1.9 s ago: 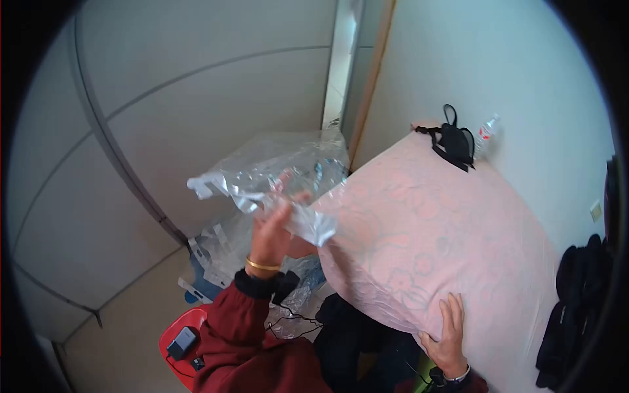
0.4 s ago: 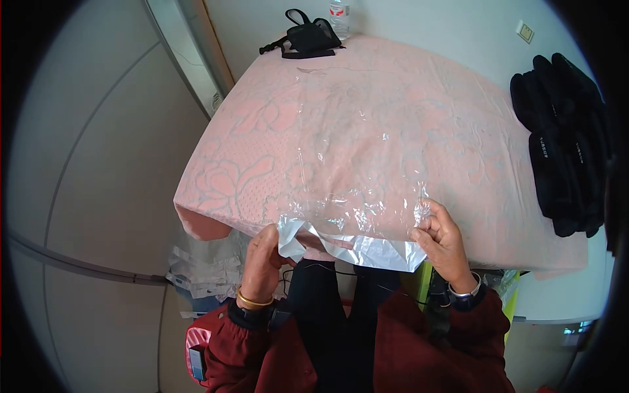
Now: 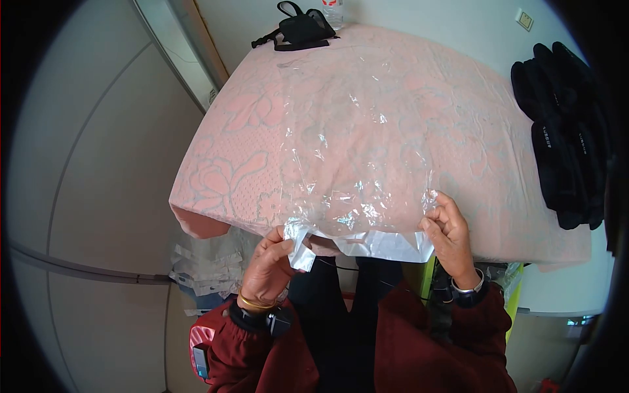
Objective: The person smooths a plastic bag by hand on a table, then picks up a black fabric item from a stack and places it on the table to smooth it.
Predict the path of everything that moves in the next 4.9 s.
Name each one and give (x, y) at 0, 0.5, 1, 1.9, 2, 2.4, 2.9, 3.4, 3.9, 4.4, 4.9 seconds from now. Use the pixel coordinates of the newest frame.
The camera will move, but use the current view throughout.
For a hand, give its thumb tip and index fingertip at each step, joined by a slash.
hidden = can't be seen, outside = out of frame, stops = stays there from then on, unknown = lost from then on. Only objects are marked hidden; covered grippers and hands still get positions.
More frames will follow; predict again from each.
clear plastic bag with white handle strip: (354, 157) (370, 161) (359, 162) (383, 168) (381, 166) (385, 178) (383, 182) (375, 183) (389, 171) (357, 181) (371, 172)
left hand: (289, 236)/(296, 231) (282, 247)/(288, 240) (301, 251)/(305, 249) (336, 251)/(333, 253) (338, 249)/(335, 250) (386, 278)/(386, 264) (241, 201)/(245, 189) (278, 202)/(287, 209) (257, 186)/(268, 186) (305, 215)/(315, 217) (286, 184)/(278, 161)
right hand: (424, 222)/(428, 193) (452, 211)/(453, 188) (454, 209)/(451, 194) (494, 188)/(496, 173) (497, 192)/(500, 177) (439, 257)/(434, 247) (456, 255)/(453, 247) (464, 253)/(455, 250) (469, 235)/(460, 229) (435, 252)/(430, 255) (444, 243)/(456, 222)

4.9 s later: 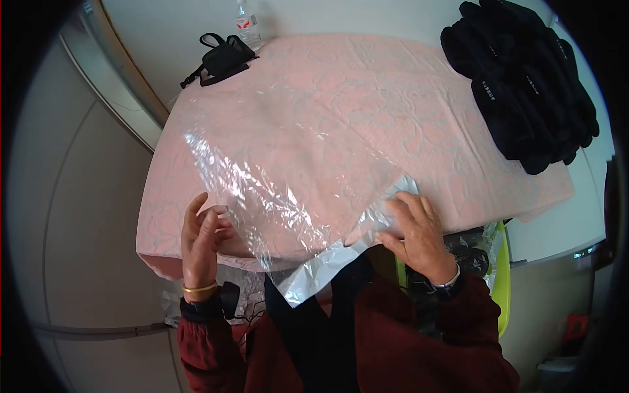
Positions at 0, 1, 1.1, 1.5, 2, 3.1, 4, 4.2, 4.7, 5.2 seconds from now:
clear plastic bag with white handle strip: (290, 182) (299, 168) (301, 167) (301, 161) (299, 152) (310, 171) (305, 161) (306, 170) stops
left hand: (215, 214)/(207, 195) (225, 246)/(226, 232) (229, 248)/(228, 234) (347, 258)/(333, 203) (275, 258)/(237, 201) (304, 292)/(260, 227) (279, 255)/(247, 197) (282, 263)/(249, 210) (286, 267)/(253, 220) (286, 267)/(251, 221)
right hand: (386, 229)/(390, 206) (377, 229)/(380, 195) (362, 237)/(364, 196) (336, 250)/(333, 194) (353, 252)/(353, 186) (349, 257)/(342, 212) (359, 254)/(362, 193) (363, 265)/(367, 207) (345, 267)/(351, 225) (328, 273)/(318, 253)

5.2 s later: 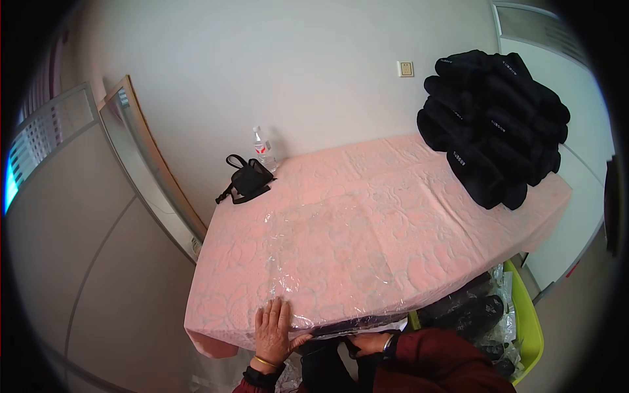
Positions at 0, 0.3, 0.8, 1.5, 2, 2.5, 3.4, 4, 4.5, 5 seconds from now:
clear plastic bag with white handle strip: (324, 265) (327, 269) (329, 269) (327, 260) (333, 266) (331, 272) (328, 275) (330, 283) (332, 281) (337, 295)
left hand: (312, 336)/(284, 304) (313, 336)/(285, 304) (311, 334)/(284, 303) (286, 317)/(284, 305) (288, 323)/(290, 311) (315, 346)/(294, 317) (307, 320)/(282, 288) unknown
right hand: (352, 349)/(342, 334) (344, 367)/(329, 362) (344, 377)/(328, 374) (373, 302)/(365, 285) (384, 312)/(381, 288) (357, 325)/(353, 287) (377, 313)/(380, 274) (358, 322)/(353, 288) (376, 311)/(375, 275) (392, 323)/(391, 283)

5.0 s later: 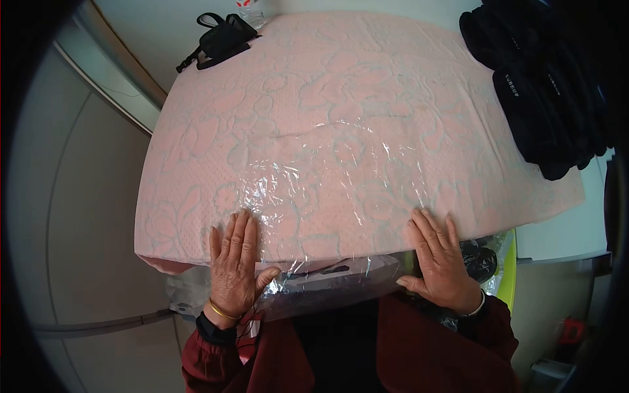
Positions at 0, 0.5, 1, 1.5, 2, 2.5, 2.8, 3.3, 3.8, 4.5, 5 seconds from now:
clear plastic bag with white handle strip: (332, 221) (332, 214) (330, 214) (334, 228) (338, 232) (337, 223) (328, 228) (338, 237) (344, 227) (277, 122) (331, 193)
left hand: (283, 269)/(250, 217) (324, 280)/(287, 215) (293, 252)/(259, 196) (281, 263)/(246, 209) (329, 276)/(298, 207) (317, 256)/(301, 191) (252, 223)/(222, 179) (260, 253)/(230, 219) (279, 277)/(282, 275) (203, 238)/(194, 219) (299, 272)/(275, 226)
right hand: (400, 277)/(414, 220) (369, 255)/(368, 203) (386, 250)/(397, 188) (400, 263)/(418, 203) (379, 260)/(380, 207) unknown

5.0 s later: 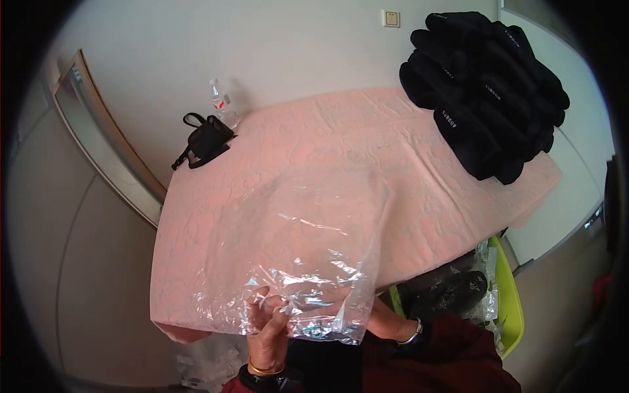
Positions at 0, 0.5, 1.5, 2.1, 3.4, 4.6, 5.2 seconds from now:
clear plastic bag with white handle strip: (295, 255) (282, 251) (282, 256) (277, 251) (281, 256) (289, 257) (275, 255)
left hand: (280, 313)/(260, 284) (197, 309)/(191, 296) (362, 310)/(336, 264) (242, 295)/(219, 267) (337, 311)/(309, 265) (241, 325)/(204, 288) (292, 301)/(259, 264)
right hand: (342, 313)/(329, 293) (405, 273)/(403, 281) (342, 292)/(338, 263) (370, 284)/(366, 240) (363, 291)/(356, 247) (381, 305)/(378, 263) (367, 300)/(360, 243)

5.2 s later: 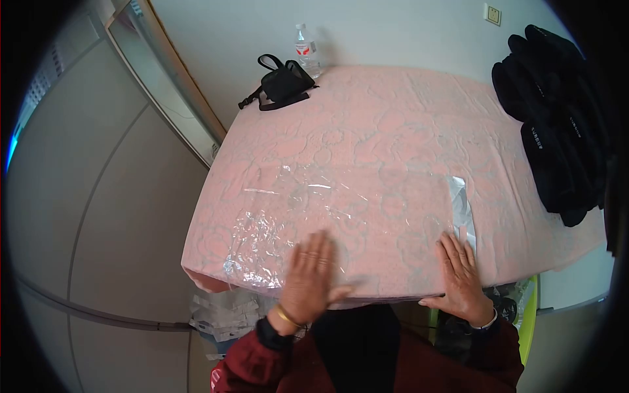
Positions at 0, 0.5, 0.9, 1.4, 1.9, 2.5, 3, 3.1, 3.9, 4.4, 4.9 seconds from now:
clear plastic bag with white handle strip: (349, 234) (358, 232) (357, 238) (335, 240) (353, 238) (353, 237) (363, 257) (364, 258) (361, 251) (354, 265) (354, 267)
left hand: (354, 289)/(329, 240) (287, 256)/(256, 221) (270, 253)/(262, 229) outside (392, 367)/(404, 336) (308, 295)/(272, 249) (275, 308)/(235, 270) (280, 310)/(238, 271) (294, 290)/(260, 249) (285, 303)/(247, 263) (405, 316)/(392, 258)
right hand: (424, 305)/(440, 246) (426, 301)/(443, 242) (425, 300)/(443, 244) (428, 294)/(439, 245) (426, 301)/(441, 246) (424, 303)/(440, 246) (426, 325)/(449, 273) (426, 328)/(449, 276) (435, 282)/(454, 238) (429, 292)/(450, 246) (406, 300)/(416, 253)

